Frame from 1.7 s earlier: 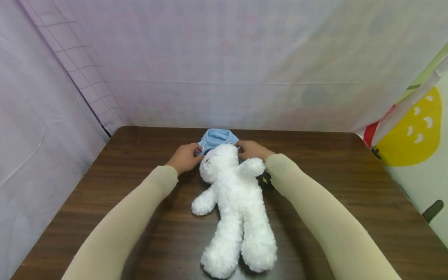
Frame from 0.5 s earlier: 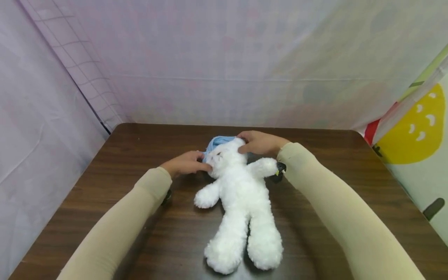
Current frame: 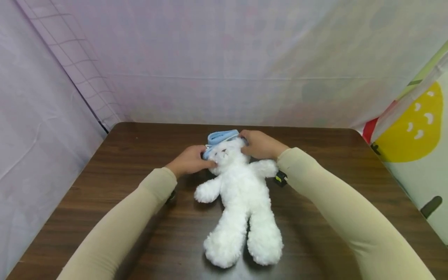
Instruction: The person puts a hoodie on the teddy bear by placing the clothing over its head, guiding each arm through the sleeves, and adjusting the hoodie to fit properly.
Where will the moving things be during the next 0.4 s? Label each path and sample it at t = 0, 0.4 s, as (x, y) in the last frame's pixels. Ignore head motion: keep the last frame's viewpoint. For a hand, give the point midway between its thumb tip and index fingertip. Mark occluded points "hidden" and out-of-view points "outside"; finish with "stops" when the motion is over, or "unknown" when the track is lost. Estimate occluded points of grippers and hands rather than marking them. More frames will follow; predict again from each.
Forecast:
right hand: (244, 142) (252, 147)

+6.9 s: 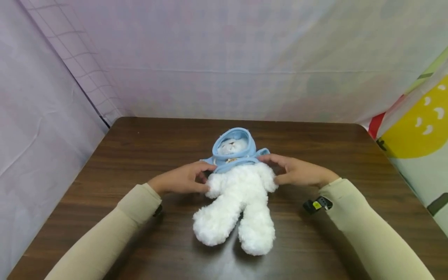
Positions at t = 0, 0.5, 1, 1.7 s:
white plush teddy bear: (240, 182) (241, 184) (243, 182) (243, 166)
small light blue hoodie: (234, 159) (236, 159) (236, 158) (229, 146)
left hand: (220, 177) (230, 180) (229, 180) (228, 167)

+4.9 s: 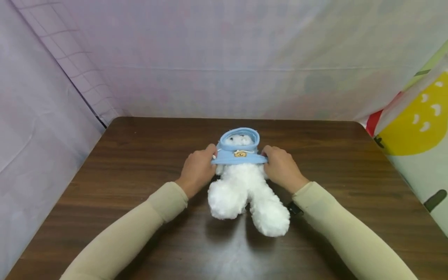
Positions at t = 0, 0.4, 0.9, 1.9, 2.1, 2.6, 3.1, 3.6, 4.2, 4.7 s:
left hand: (222, 158) (219, 157) (223, 160) (230, 167) (230, 168) (227, 164) (222, 164) (225, 166) stops
right hand: (271, 158) (263, 156) (272, 163) (267, 167) (268, 166) (270, 158) (270, 159) (266, 164) (274, 156) (275, 159)

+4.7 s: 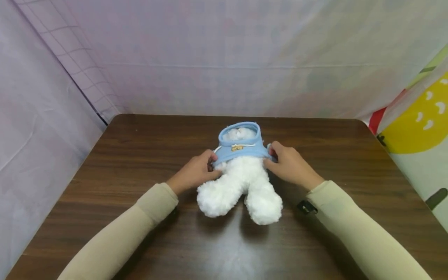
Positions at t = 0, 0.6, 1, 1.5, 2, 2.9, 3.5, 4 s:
white plush teddy bear: (244, 168) (245, 166) (247, 167) (246, 168) (246, 170) (248, 171) (248, 170) (255, 162)
small light blue hoodie: (239, 146) (240, 145) (242, 146) (240, 145) (242, 144) (242, 144) (242, 143) (234, 133)
left hand: (226, 166) (224, 163) (225, 163) (236, 160) (244, 165) stops
right hand: (273, 158) (275, 155) (276, 155) (277, 148) (265, 157) (265, 156) (264, 155) (266, 149)

